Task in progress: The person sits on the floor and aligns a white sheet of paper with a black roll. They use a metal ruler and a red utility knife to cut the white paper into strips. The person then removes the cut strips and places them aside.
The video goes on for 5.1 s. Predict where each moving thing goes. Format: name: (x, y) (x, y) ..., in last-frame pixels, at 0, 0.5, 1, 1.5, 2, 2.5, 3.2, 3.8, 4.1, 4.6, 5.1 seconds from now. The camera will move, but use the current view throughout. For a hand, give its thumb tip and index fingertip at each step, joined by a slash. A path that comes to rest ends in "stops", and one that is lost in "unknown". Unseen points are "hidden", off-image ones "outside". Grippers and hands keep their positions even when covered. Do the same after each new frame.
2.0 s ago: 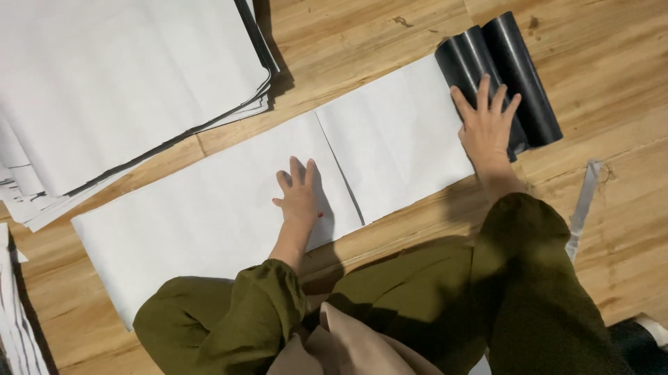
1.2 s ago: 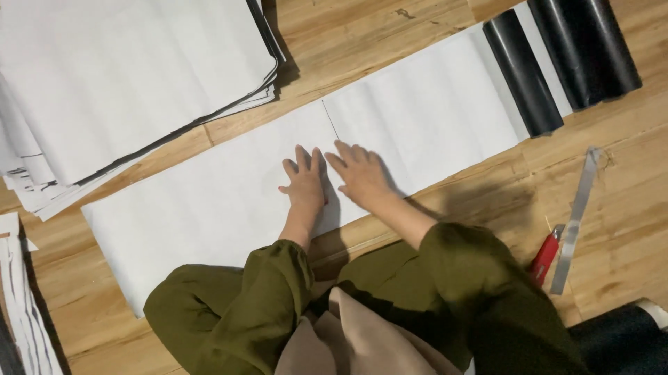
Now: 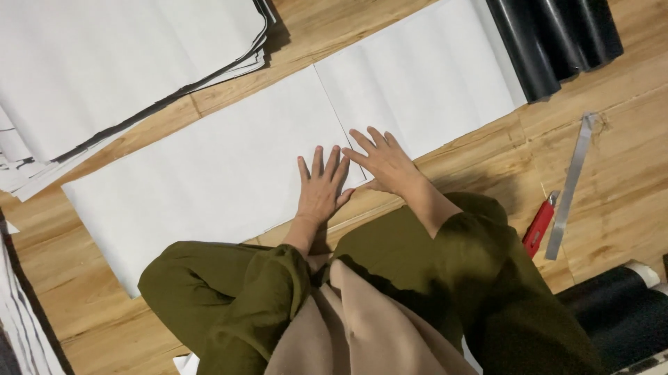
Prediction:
metal ruler: (570, 186) (570, 186) (570, 186) (570, 186) (570, 186) (578, 182) (604, 162) (342, 132) (340, 132) stops
left hand: (354, 189)/(348, 157) (354, 188)/(348, 158) (354, 187)/(348, 159) (336, 173)/(341, 155) (323, 166)/(328, 110) (340, 168)/(326, 106) (340, 170)/(318, 107) (328, 166)/(318, 109) (323, 164)/(319, 110) (323, 166)/(325, 107) (344, 170)/(324, 109)
right hand: (368, 188)/(345, 149) (371, 182)/(346, 151) (369, 183)/(347, 153) (363, 184)/(348, 152) (377, 168)/(379, 142) (569, 198)/(569, 198) (597, 182)/(612, 181) (352, 131)/(354, 117) (352, 156)/(349, 130) (360, 169)/(355, 143) (362, 167)/(366, 158)

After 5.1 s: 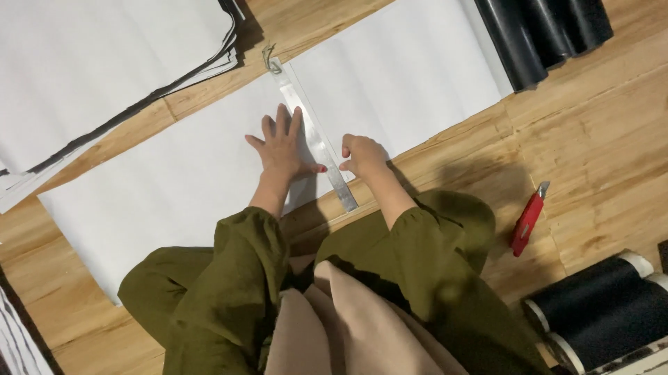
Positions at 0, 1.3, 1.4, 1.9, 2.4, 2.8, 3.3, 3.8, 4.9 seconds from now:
red utility knife: (529, 220) (529, 220) (529, 220) (535, 217) (540, 214) (418, 101) (318, 91) (307, 83) (296, 80)
left hand: (322, 173)/(298, 111) (334, 166)/(306, 106) (333, 165)/(305, 105) (335, 166)/(306, 105) (333, 165)/(304, 103) (333, 167)/(305, 103) (331, 166)/(300, 102) (331, 166)/(300, 101) (321, 169)/(298, 103)
right hand: (342, 168)/(346, 159) (346, 168)/(345, 158) (346, 168)/(345, 158) (457, 155)/(467, 151) (525, 220)/(540, 226) (399, 125)/(414, 107) (321, 113)/(325, 96) (310, 98)/(307, 68) (296, 100)/(296, 73)

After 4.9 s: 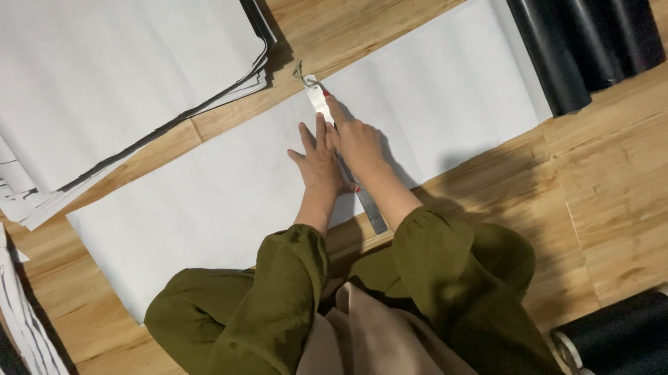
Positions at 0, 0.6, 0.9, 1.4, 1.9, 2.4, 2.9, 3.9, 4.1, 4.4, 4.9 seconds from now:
red utility knife: (331, 106) (329, 110) (334, 115) (340, 110) (335, 115) (332, 110) (333, 111) (349, 127) (353, 138) (354, 138) (345, 113)
left hand: (349, 192)/(328, 125) (348, 192)/(327, 126) (355, 192)/(326, 127) (352, 190)/(326, 127) (342, 188)/(327, 126) (344, 189)/(327, 127) (335, 188)/(327, 126) (331, 185)/(328, 127) (334, 186)/(328, 127) (336, 162)/(323, 119) (322, 157)/(317, 108)
right hand: (330, 127)/(330, 98) (332, 134)/(328, 99) (333, 128)/(329, 95) (339, 127)/(342, 91) (336, 130)/(331, 96) (335, 136)/(330, 101) (336, 138)/(331, 104) (342, 151)/(352, 129) (347, 164)/(361, 153) (347, 164)/(361, 154) (343, 130)/(346, 103)

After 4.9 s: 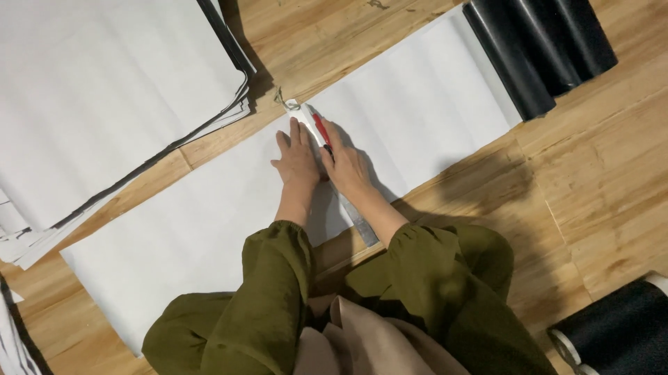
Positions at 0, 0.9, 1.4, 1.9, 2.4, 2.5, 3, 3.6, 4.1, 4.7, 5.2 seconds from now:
red utility knife: (323, 132) (314, 135) (339, 170) (369, 217) (372, 226) (373, 228) (345, 168) (315, 125) (341, 172) (379, 236) (328, 133)
left hand: (308, 174)/(300, 128) (314, 167)/(300, 127) (313, 174)/(302, 126) (328, 182)/(303, 125) (327, 183)/(303, 124) (326, 183)/(303, 125) (327, 185)/(303, 126) (328, 182)/(301, 128) (324, 179)/(303, 126) (329, 183)/(305, 125) (326, 184)/(302, 127)
right hand: (324, 148)/(325, 122) (318, 153)/(315, 126) (347, 196)/(343, 169) (377, 248)/(372, 220) (381, 259)/(377, 229) (383, 263)/(378, 233) (354, 200)/(345, 168) (317, 142)/(312, 114) (350, 200)/(344, 174) (390, 264)/(383, 239) (331, 151)/(327, 123)

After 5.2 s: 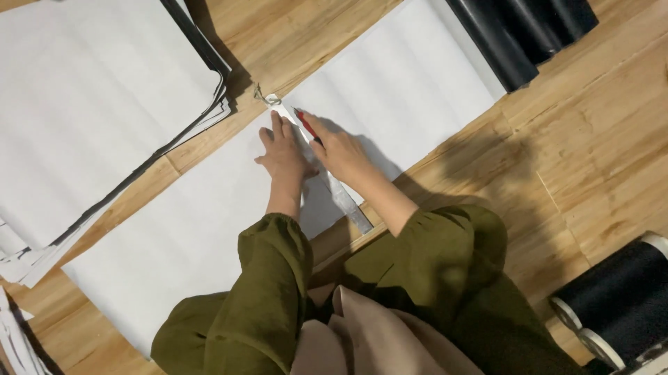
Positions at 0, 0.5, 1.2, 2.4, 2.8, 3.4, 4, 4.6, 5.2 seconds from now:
red utility knife: (308, 125) (294, 117) (361, 209) (291, 120) (331, 169) (363, 211) (319, 151) (323, 98) (335, 133)
left hand: (314, 177)/(284, 122) (314, 173)/(284, 123) (317, 176)/(287, 121) (312, 166)/(284, 124) (312, 173)/(287, 123) (319, 175)/(287, 122) (311, 177)/(284, 123) (315, 171)/(282, 118) (84, 112)/outside
right hand: (312, 143)/(305, 115) (298, 135)/(290, 111) (375, 240)/(367, 213) (298, 140)/(290, 115) (342, 200)/(336, 173) (377, 244)/(366, 215) (325, 175)/(319, 146) (337, 122)/(333, 96) outside

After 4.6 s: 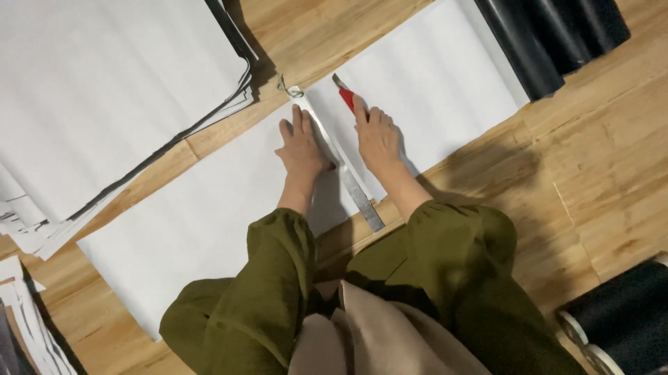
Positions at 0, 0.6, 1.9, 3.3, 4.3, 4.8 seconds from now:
red utility knife: (348, 98) (362, 131) (348, 107) (309, 115) stops
left hand: (333, 169)/(304, 114) (128, 91)/(11, 45) (330, 163)/(309, 120) (310, 162)/(305, 122) stops
right hand: (358, 123)/(357, 97) outside (359, 126)/(361, 102) (319, 136)/(313, 110) (322, 142)/(315, 114) (317, 140)/(311, 112)

